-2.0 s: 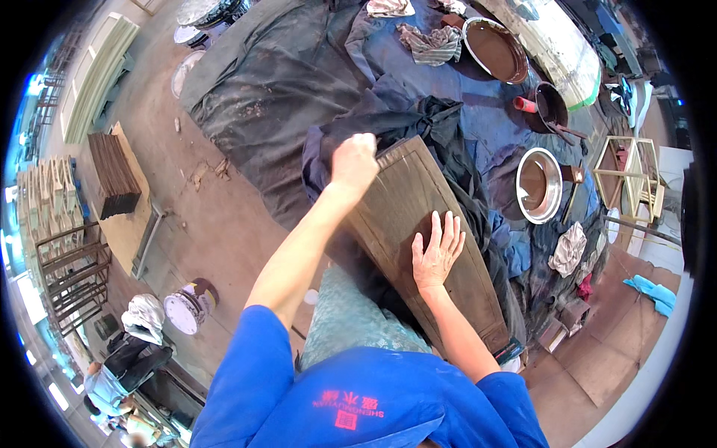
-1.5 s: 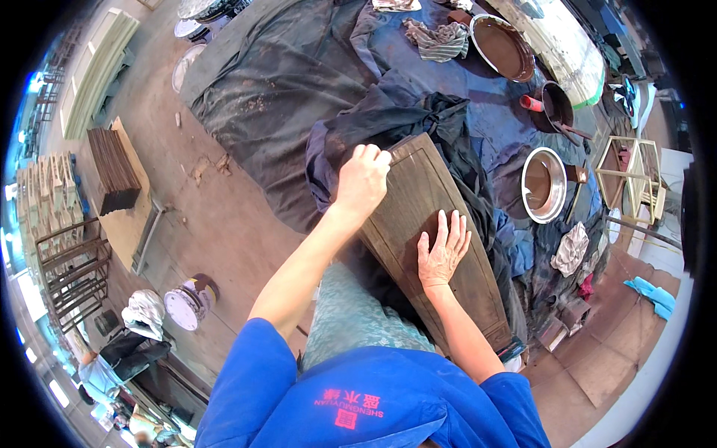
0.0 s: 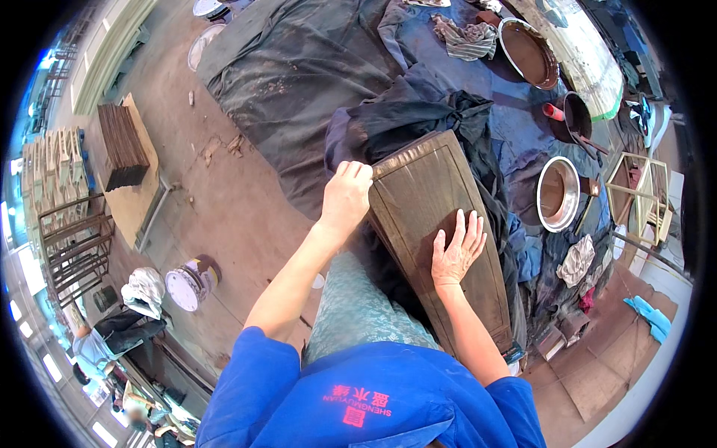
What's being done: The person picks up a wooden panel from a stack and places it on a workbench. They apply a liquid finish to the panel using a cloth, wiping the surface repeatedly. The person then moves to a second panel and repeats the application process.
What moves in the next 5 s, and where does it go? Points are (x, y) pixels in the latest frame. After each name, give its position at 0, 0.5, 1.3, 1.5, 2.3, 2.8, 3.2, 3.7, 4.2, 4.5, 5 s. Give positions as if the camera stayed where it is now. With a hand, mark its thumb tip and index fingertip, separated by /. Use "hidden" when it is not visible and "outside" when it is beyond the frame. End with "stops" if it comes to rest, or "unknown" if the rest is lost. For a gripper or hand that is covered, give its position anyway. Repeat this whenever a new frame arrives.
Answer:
thin metal scraper blade: hidden hidden hidden hidden hidden (352, 171) (405, 293) (473, 333) (480, 355) (497, 343) (500, 344)
white folded sandpaper disc: hidden hidden hidden hidden hidden hidden hidden (514, 374) (508, 362) (512, 375) (497, 386)
left hand: (368, 178)/(366, 175) (357, 173)/(356, 171) (387, 160)/(390, 155) (384, 156)/(388, 151) (398, 145)/(401, 141) (352, 177)/(343, 181) (398, 298)/(394, 290) (472, 332)/(480, 323) (482, 355)/(487, 344) (494, 342)/(503, 333) (497, 364)/(498, 362)

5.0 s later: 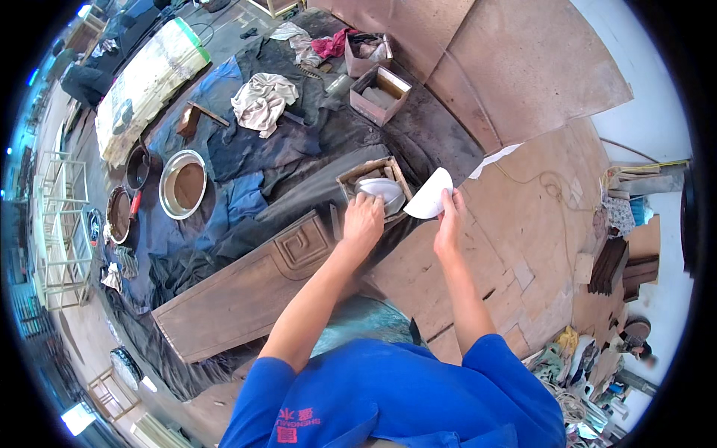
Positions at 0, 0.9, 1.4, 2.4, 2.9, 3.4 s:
white folded sandpaper disc: (429, 195) (293, 264) (218, 315) stops
white folded sandpaper disc: (379, 190) (249, 287) (212, 350) (192, 348) (190, 351) (197, 352)
left hand: (377, 211)/(378, 206) (247, 291)/(248, 282) (207, 359)/(195, 353) (244, 343)/(226, 330) stops
right hand: (447, 190)/(441, 191) (279, 253)/(279, 250) (209, 340)/(206, 331) (205, 350)/(194, 351) stops

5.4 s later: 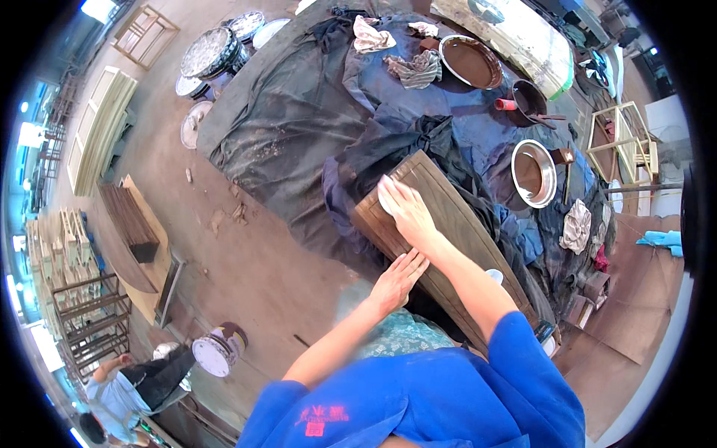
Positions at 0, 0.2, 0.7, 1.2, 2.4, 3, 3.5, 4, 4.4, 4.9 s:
white folded sandpaper disc: (387, 195) (392, 191) (408, 193) (410, 175) (404, 202) (393, 191) (388, 213) (371, 213) (397, 212) (403, 187)
left hand: (405, 285)/(426, 260) (406, 286)/(429, 259) (404, 285)/(427, 260) (405, 285)/(430, 259) (410, 283)/(430, 256) (423, 274)/(436, 253) (414, 281)/(433, 260) (411, 278)/(430, 256) (408, 280)/(428, 262) (406, 284)/(432, 261)
right hand: (396, 210)/(385, 188) (402, 207)/(391, 184) (418, 203)/(405, 184) (417, 186)/(405, 166) (421, 215)/(400, 201) (409, 202)/(388, 188) (400, 225)/(383, 207) (384, 230)/(368, 209) (406, 228)/(391, 210) (416, 200)/(400, 180)

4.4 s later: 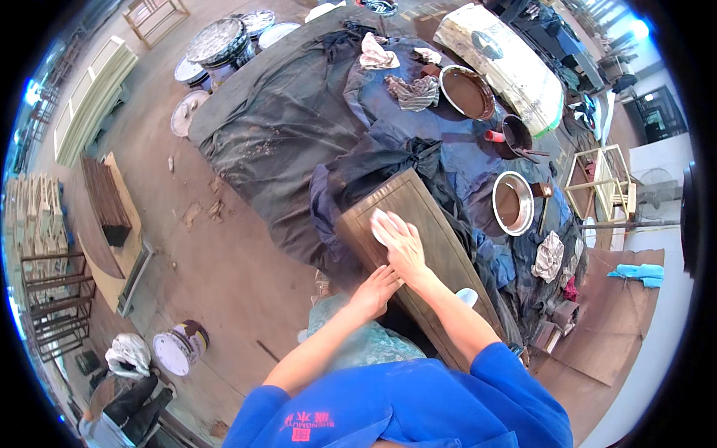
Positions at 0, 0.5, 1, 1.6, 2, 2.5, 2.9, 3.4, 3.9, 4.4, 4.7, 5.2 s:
dark carved wooden panel: (426, 263) (426, 263) (426, 263) (426, 263) (426, 263) (426, 263) (426, 263) (426, 263) (426, 263) (429, 290) (425, 276) (411, 255)
white folded sandpaper disc: (466, 298) (466, 298) (466, 298) (466, 298) (466, 298) (466, 298) (466, 298) (466, 298) (466, 298) (457, 317) (405, 319) (387, 300)
white folded sandpaper disc: (380, 225) (388, 201) (404, 207) (395, 185) (388, 199) (364, 227) (352, 213) (448, 320) (473, 372) (469, 360) (490, 337) (475, 338)
left hand: (383, 293)/(405, 277) (382, 296)/(409, 276) (379, 296)/(406, 273) (380, 295)/(408, 275) (383, 295)/(407, 275) (383, 298)/(404, 280) (384, 297)/(403, 280) (336, 305)/(346, 300) (420, 307)/(414, 301) (437, 313)/(430, 310) (396, 313)/(391, 308) (388, 295)/(387, 290)
right hand: (387, 242)/(374, 223) (399, 215)/(386, 195) (414, 220)/(403, 202) (406, 200)/(392, 183) (399, 213)/(384, 197) (375, 240)/(360, 223) (360, 226)/(347, 211) (453, 323)/(455, 316) (476, 375)/(470, 373) (470, 365)/(464, 359) (494, 344)/(494, 335) (478, 347)/(476, 338)

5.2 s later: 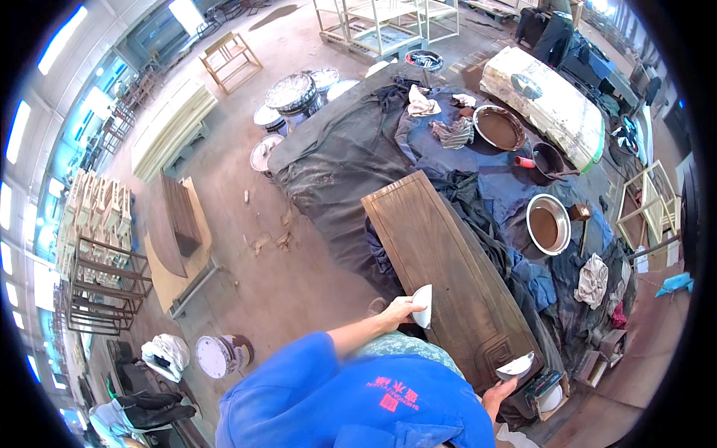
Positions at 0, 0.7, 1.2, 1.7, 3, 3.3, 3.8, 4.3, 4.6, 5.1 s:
dark carved wooden panel: (450, 274) (382, 242) (336, 203) (321, 188) (318, 183) stops
white folded sandpaper disc: (422, 306) (360, 253) (307, 210) (321, 233) (373, 254) (375, 235) (369, 234) stops
white folded sandpaper disc: (515, 366) (468, 320) (381, 252) (346, 239) (455, 319) (469, 308) (423, 247) (421, 253) (416, 247) (420, 255)
left hand: (425, 306)/(426, 305) (361, 257)/(366, 258) (305, 211)/(311, 209) (321, 232)/(324, 231) (369, 262)/(371, 251) (369, 246)/(379, 230) (383, 240)/(392, 224) (382, 245)/(392, 228) stops
right hand: (517, 375)/(516, 367) (472, 325)/(469, 316) (385, 255)/(378, 255) (348, 246)/(345, 243) (458, 324)/(465, 307) (473, 306)/(472, 296) (428, 263)/(423, 246) (424, 266)/(418, 247) (424, 264)/(416, 246) (423, 271)/(416, 254)

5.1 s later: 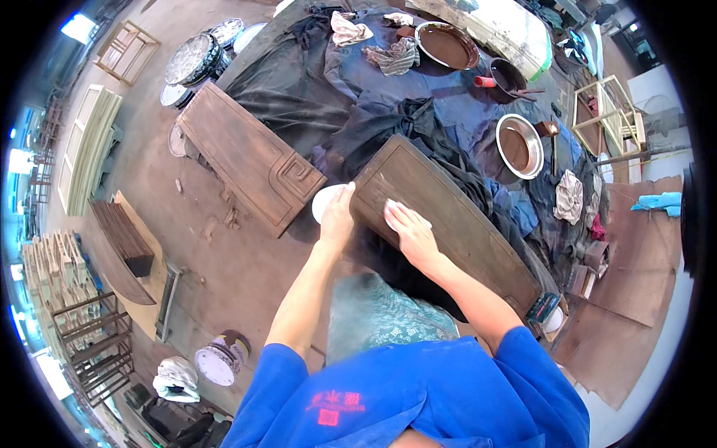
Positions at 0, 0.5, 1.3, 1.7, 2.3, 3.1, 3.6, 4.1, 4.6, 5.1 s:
thin metal scraper blade: hidden hidden hidden hidden hidden (535, 303) (529, 291) (506, 279) (464, 257) hidden
white folded sandpaper disc: (326, 203) (327, 201) (326, 199) (356, 242) (418, 247) (488, 259) stops
white folded sandpaper disc: (393, 214) (377, 198) (378, 195) (475, 234) stops
left hand: (341, 208)/(351, 185) (342, 205)/(352, 184) (340, 204)/(352, 181) (352, 236)/(351, 215) (400, 257)/(400, 239) (438, 289)/(440, 282) (443, 322)/(445, 311) (447, 323)/(449, 310) (460, 270)/(457, 266) (365, 185)/(363, 181)
right hand: (400, 228)/(387, 212) (378, 215)/(367, 194) (386, 202)/(374, 188) (420, 255)/(434, 223) (423, 253)/(424, 239) (543, 331)/(545, 328) (518, 297)/(514, 298) (519, 299)/(518, 301) (460, 275)/(461, 276) (426, 253)/(425, 234)

